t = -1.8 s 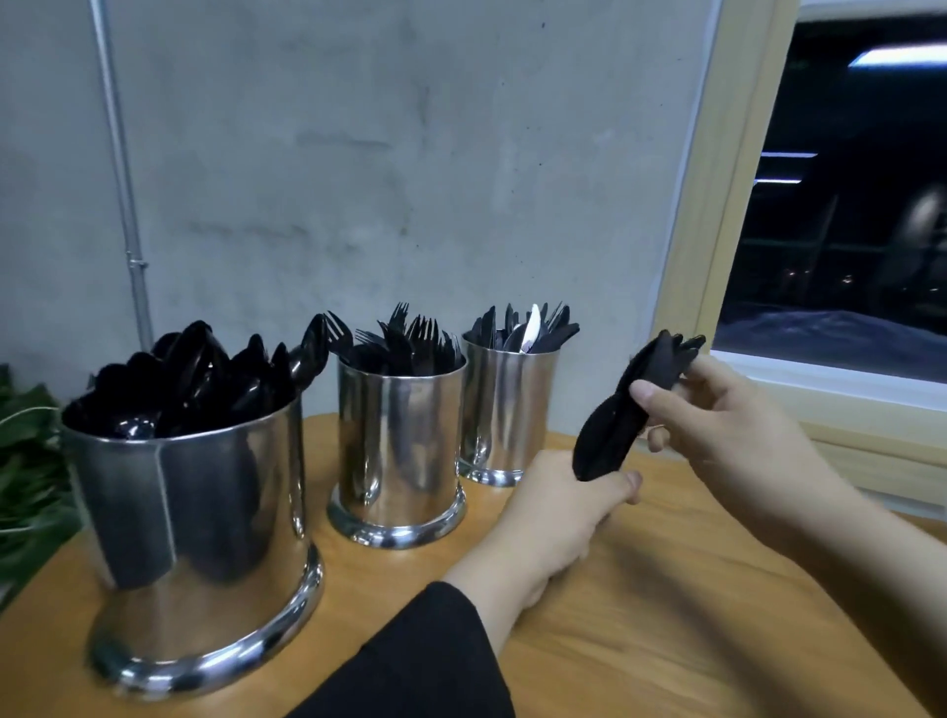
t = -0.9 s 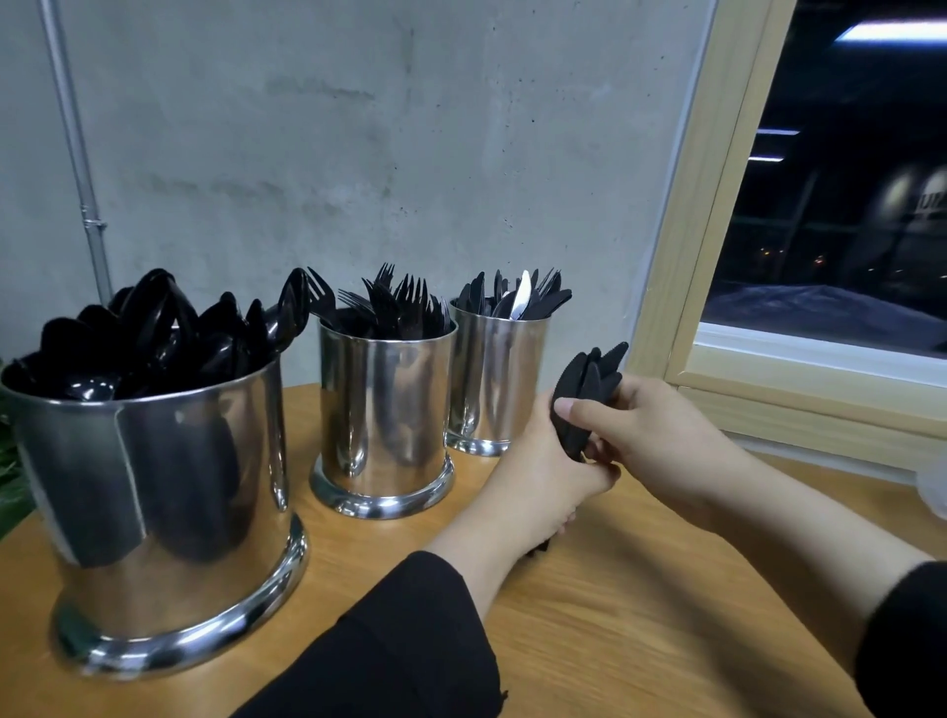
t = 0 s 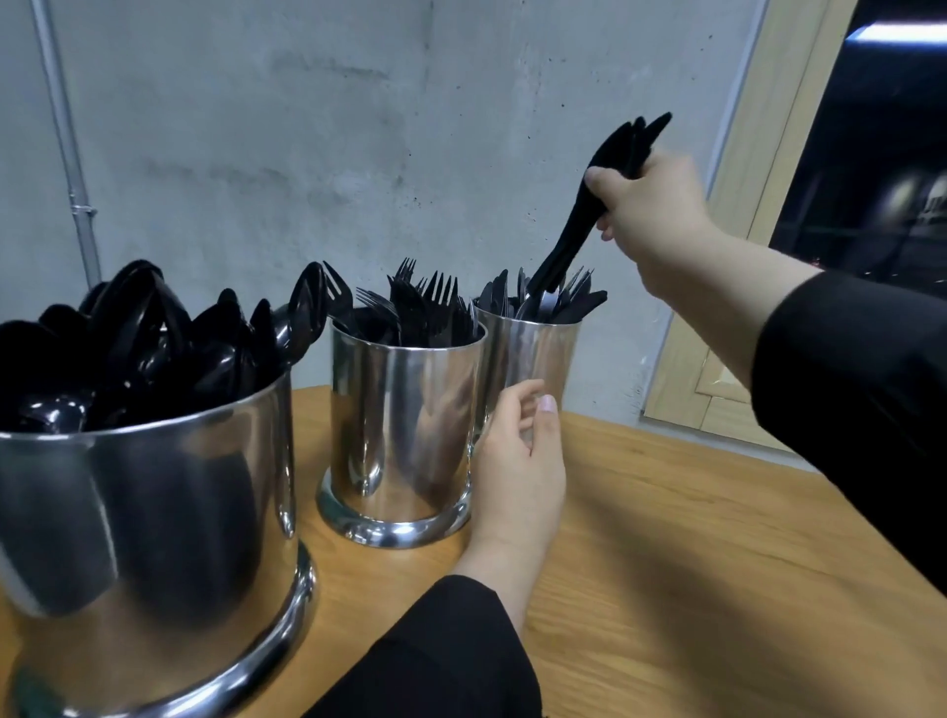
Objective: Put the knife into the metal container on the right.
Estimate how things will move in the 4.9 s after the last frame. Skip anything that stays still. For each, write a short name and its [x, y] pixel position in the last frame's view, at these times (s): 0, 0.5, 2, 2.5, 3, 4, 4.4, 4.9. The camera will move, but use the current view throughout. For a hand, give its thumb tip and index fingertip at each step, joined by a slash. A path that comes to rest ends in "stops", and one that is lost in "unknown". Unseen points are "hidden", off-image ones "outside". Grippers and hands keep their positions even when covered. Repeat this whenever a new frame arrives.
bunch of black plastic knives: [595, 207] [554, 288] [527, 285] stops
pile of black plastic cutlery: hidden hidden outside outside outside [934, 715] [926, 642] [904, 699]
left hand: [547, 399]/[552, 383] [553, 398]/[559, 382] outside outside outside outside/[840, 692] [850, 457]/[812, 411] outside/[780, 602]
right hand: [596, 172]/[595, 182] [542, 238]/[581, 223] outside outside outside outside outside outside

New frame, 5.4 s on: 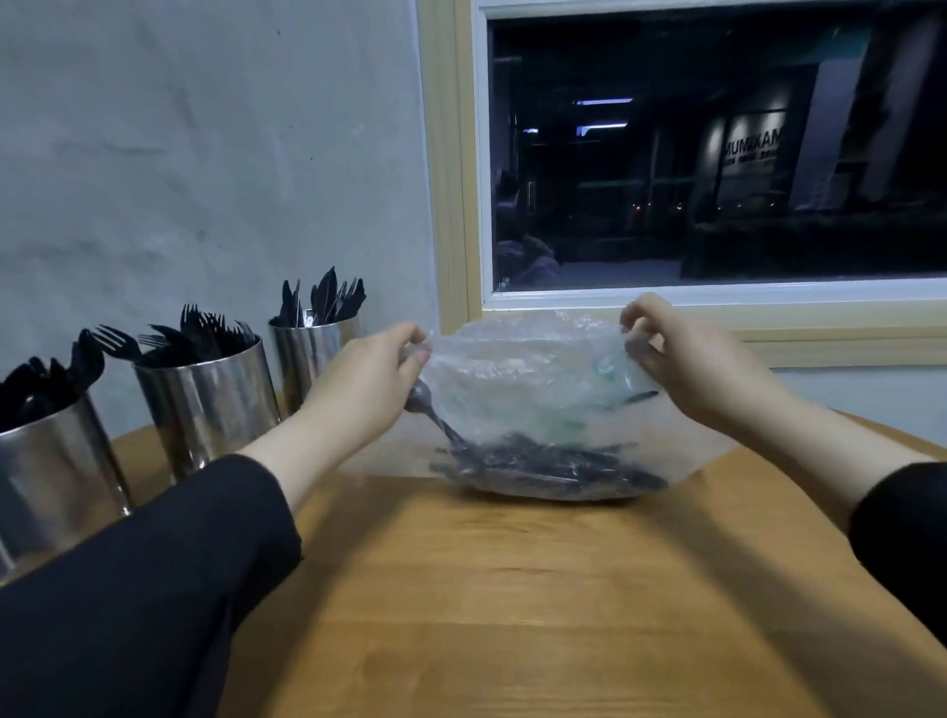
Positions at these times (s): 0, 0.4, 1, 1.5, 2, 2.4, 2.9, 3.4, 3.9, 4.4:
translucent plastic bag: [536, 407] [516, 366] [478, 426] [492, 444] [507, 441] [523, 363] [563, 316] [610, 260] [659, 247] [623, 351]
pile of black plastic cutlery: [545, 466] [532, 453] [512, 480] [527, 484] [537, 483] [487, 469] stops
left hand: [423, 346]/[424, 357] [393, 266]/[398, 275] [385, 323]/[396, 317] [465, 556]/[466, 428] [431, 435]/[453, 445] [431, 305]/[427, 337] [426, 255]/[432, 257] [469, 229]/[474, 228] [547, 270]/[543, 191] [550, 384]/[570, 372]
right hand: [627, 340]/[626, 336] [617, 260]/[605, 262] [581, 496]/[570, 380] [607, 431]/[607, 437] [573, 569]/[573, 469] [589, 343]/[607, 358] [615, 253]/[653, 278] [705, 201]/[697, 207] [786, 250]/[749, 228] [684, 417]/[669, 401]

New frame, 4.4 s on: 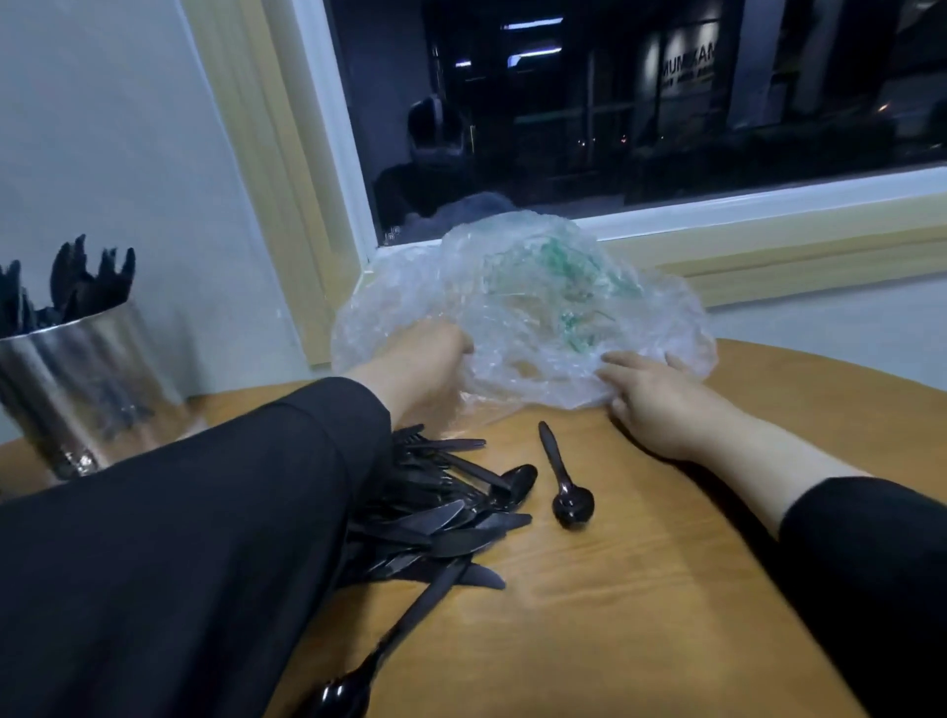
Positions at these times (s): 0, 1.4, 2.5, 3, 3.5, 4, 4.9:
translucent plastic bag: [530, 311] [507, 320] stops
black plastic spoon: [564, 480] [439, 472] [205, 431] [246, 437] [172, 430] [226, 451] [148, 446]
black plastic spoon: [388, 644] [388, 644] hidden [286, 439] [166, 431] hidden hidden
left hand: [437, 369]/[466, 347] [286, 549]/[277, 430] [177, 480]/[208, 492] [199, 491]/[240, 519] [150, 466]/[196, 487] [219, 501]/[250, 530] [141, 463]/[169, 526]
right hand: [614, 393]/[595, 372] [469, 468]/[439, 482] [268, 607]/[245, 624] [277, 460]/[290, 472] [340, 538]/[351, 536] [240, 569]/[237, 587] [517, 426]/[502, 419]

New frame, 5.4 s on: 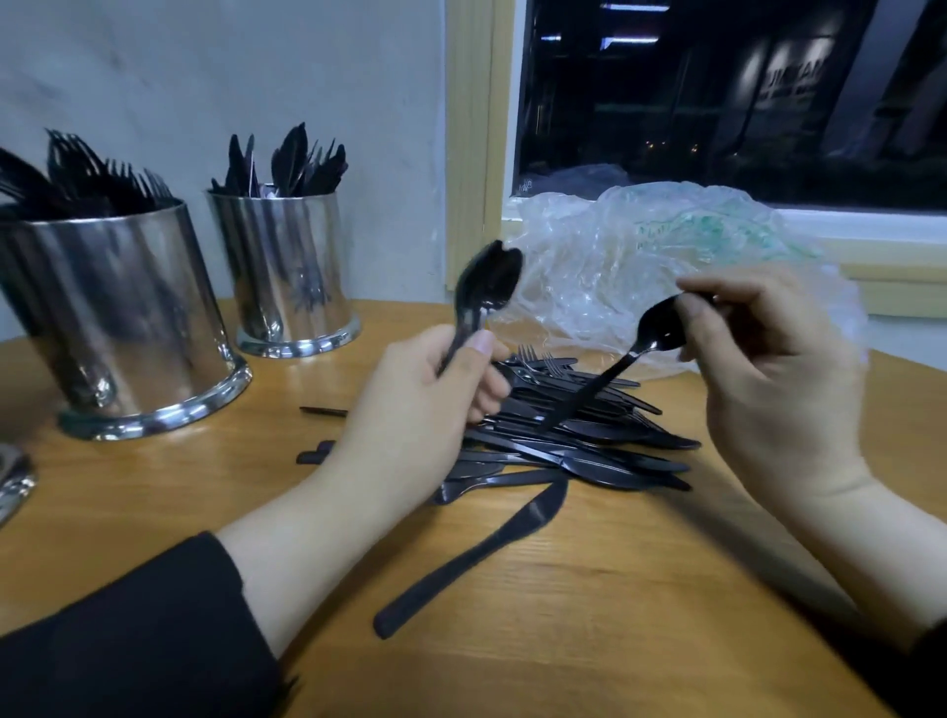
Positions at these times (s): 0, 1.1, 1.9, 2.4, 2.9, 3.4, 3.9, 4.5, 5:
black plastic spoon: [471, 308] [333, 299] [360, 297] [355, 296] [415, 309] [366, 300] [367, 290] [453, 343] [450, 339]
black plastic spoon: hidden hidden hidden [471, 334] [454, 287] [391, 278] [389, 273] hidden hidden
black plastic spoon: hidden hidden hidden hidden hidden [428, 426] [420, 426] [516, 325] [505, 322]
left hand: [479, 334]/[506, 361] [360, 296]/[368, 339] [383, 298]/[392, 343] [379, 289]/[394, 333] [441, 321]/[459, 346] [394, 297]/[411, 341] [390, 296]/[418, 312] [487, 352]/[515, 373] [490, 343]/[518, 388]
right hand: [694, 296]/[683, 283] [458, 371]/[422, 357] [450, 375]/[445, 369] [466, 294]/[461, 298] [475, 257]/[474, 261] [459, 432]/[422, 414] [440, 444]/[423, 447] [543, 291]/[544, 293] [516, 325]/[511, 284]

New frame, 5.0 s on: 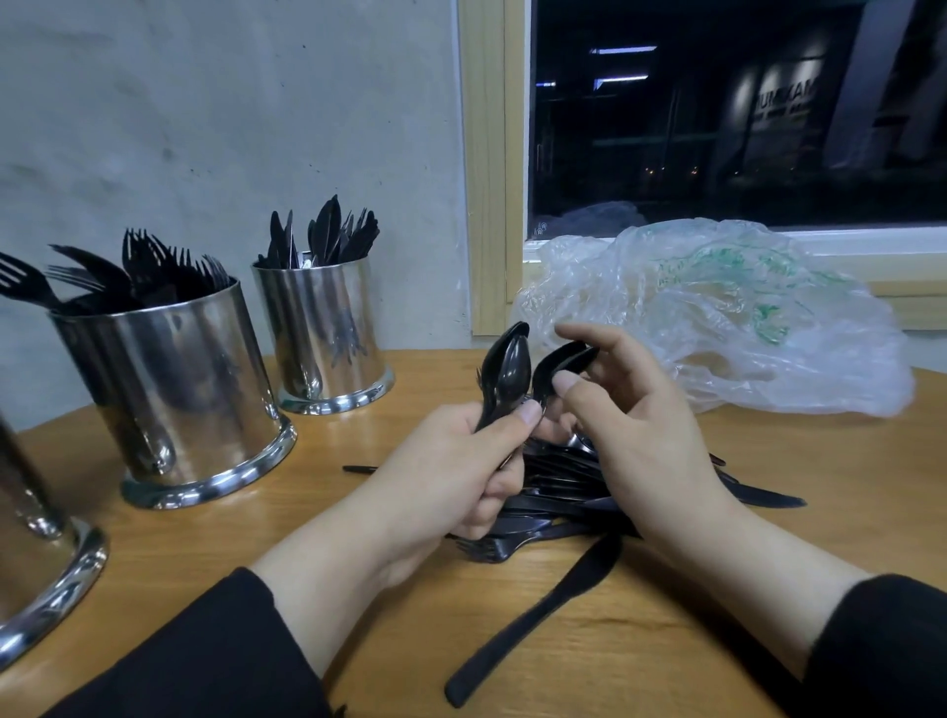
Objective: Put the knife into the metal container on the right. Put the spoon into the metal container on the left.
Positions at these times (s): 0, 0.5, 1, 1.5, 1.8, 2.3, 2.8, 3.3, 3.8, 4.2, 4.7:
black plastic spoon: [499, 397] [522, 421] [348, 416] outside outside outside hidden hidden hidden hidden hidden
left hand: [538, 399]/[568, 441] [544, 454]/[542, 480] [397, 411]/[381, 413] outside outside outside outside [482, 432]/[476, 427] [506, 488]/[507, 466] [498, 474]/[505, 465] [506, 386]/[518, 429]
right hand: [560, 379]/[552, 340] [503, 397]/[513, 343] [278, 324]/[327, 305] unknown

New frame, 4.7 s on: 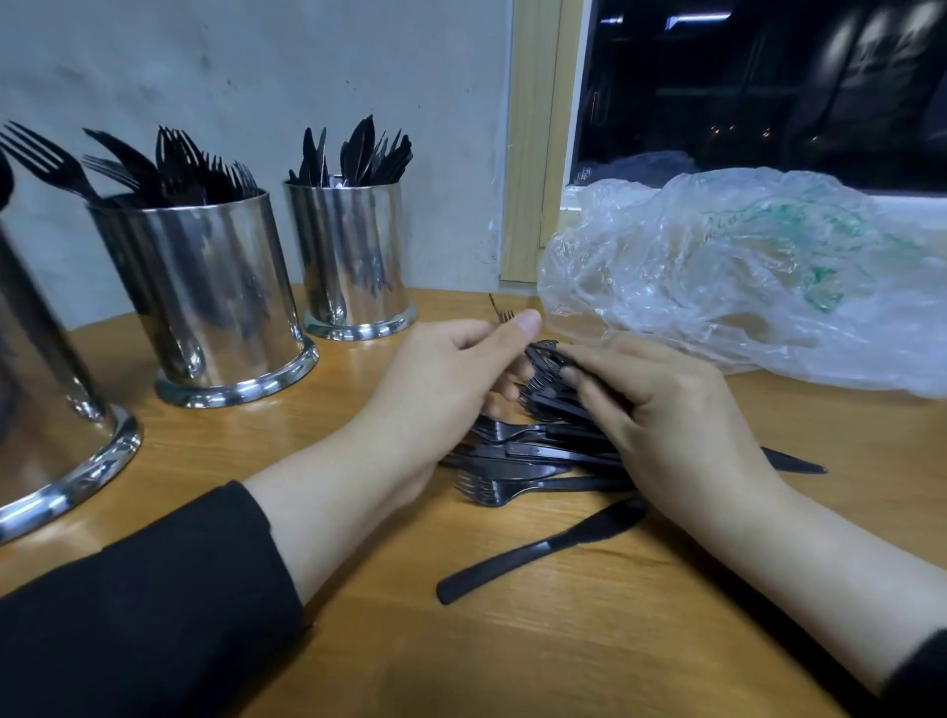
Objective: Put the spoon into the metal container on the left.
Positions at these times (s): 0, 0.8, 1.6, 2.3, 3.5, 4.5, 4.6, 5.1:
black plastic fork: [545, 363] [447, 365] [435, 340] [422, 304] [384, 258] [421, 265] [453, 271] [463, 301]
black plastic fork: hidden hidden [460, 341] [423, 297] hidden hidden hidden hidden
black plastic fork: hidden hidden hidden hidden [415, 319] [422, 269] hidden hidden
black plastic fork: [536, 486] [536, 486] [536, 486] [536, 486] [507, 499] [550, 347] [549, 334] [481, 341]
left hand: [526, 314]/[534, 363] [451, 328]/[471, 316] [439, 289]/[482, 323] [428, 290]/[451, 281] [399, 249]/[430, 304] [438, 281]/[472, 297] [466, 291]/[501, 306] [483, 303]/[531, 323]
right hand: [573, 369]/[556, 347] [603, 409]/[605, 408] [566, 357]/[552, 353] [587, 412]/[598, 408] [511, 497]/[507, 482] [556, 342]/[558, 358] [555, 311]/[549, 335] [490, 315]/[497, 329]

